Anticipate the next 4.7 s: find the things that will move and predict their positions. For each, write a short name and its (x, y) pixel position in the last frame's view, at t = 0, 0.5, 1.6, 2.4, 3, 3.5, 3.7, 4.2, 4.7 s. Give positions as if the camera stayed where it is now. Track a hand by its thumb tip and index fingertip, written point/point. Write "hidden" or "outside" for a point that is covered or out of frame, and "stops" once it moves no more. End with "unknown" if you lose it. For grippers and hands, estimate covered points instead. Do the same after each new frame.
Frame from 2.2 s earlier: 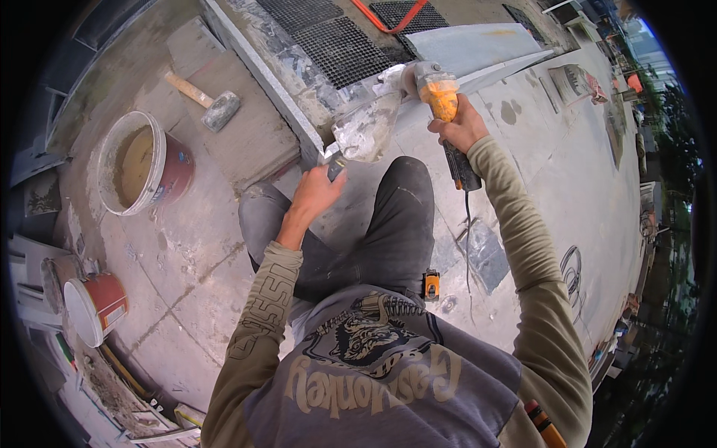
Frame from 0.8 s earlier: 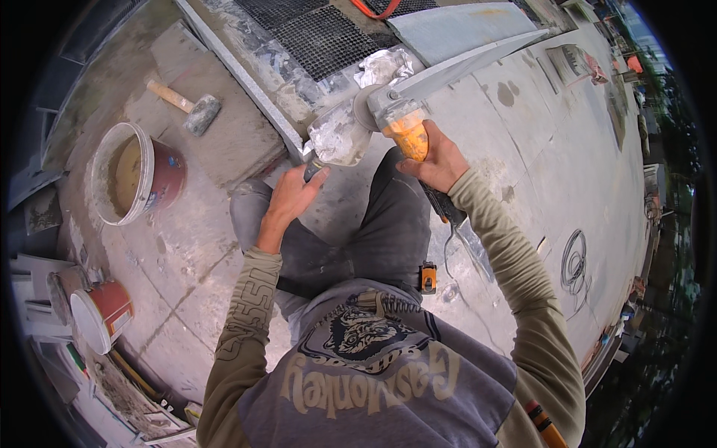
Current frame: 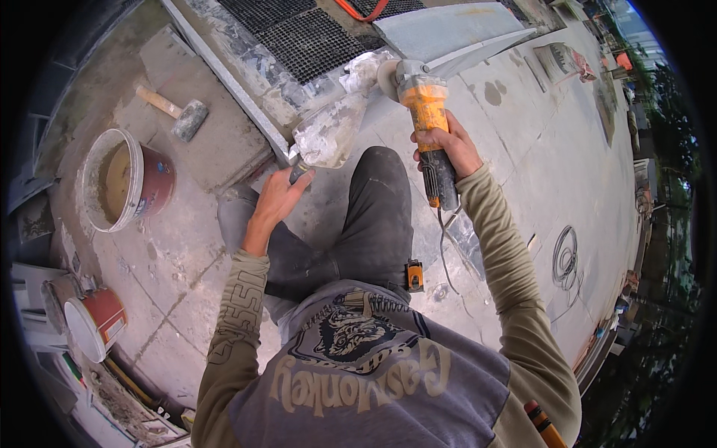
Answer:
orange angle grinder: (429, 123) (432, 115) (406, 132) (399, 132) (392, 130) (400, 115) (419, 114) (408, 130) (405, 121)
right hand: (420, 134)/(419, 113) (424, 106)/(420, 108) (394, 148)/(397, 133) (386, 144)/(394, 129) (380, 138)/(388, 124) (385, 130)/(395, 117) (403, 129)/(409, 112) (397, 149)/(400, 128) (393, 140)/(399, 120)

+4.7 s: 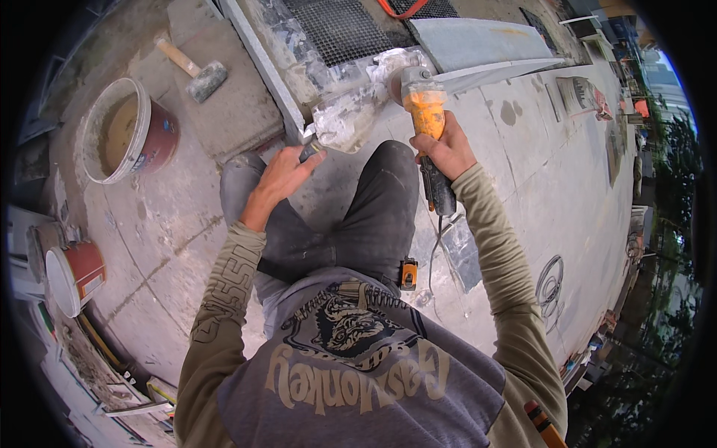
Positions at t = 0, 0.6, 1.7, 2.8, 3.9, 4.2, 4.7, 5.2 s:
orange angle grinder: (428, 124) (425, 121) (430, 129) (422, 132) (430, 130) (439, 147) (431, 147) (416, 148)
right hand: (413, 141)/(422, 122) (411, 137)/(422, 121) (416, 148)/(423, 124) (413, 146)/(420, 124) (420, 150)/(426, 127) (429, 163)/(436, 140) (417, 165)/(427, 141) (405, 165)/(412, 141)

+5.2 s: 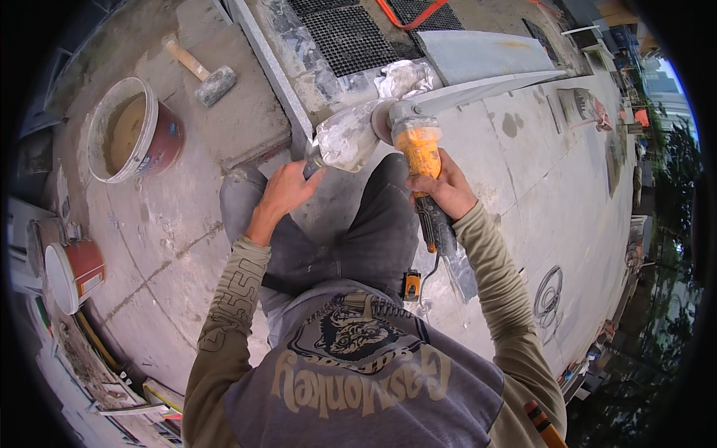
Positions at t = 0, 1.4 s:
orange angle grinder: (422, 161) (430, 188)
metal trowel with dark handle: (345, 140) (362, 113)
left hand: (324, 173)/(309, 172) (345, 158)/(333, 160)
right hand: (412, 178)/(418, 155) (406, 216)/(428, 188)

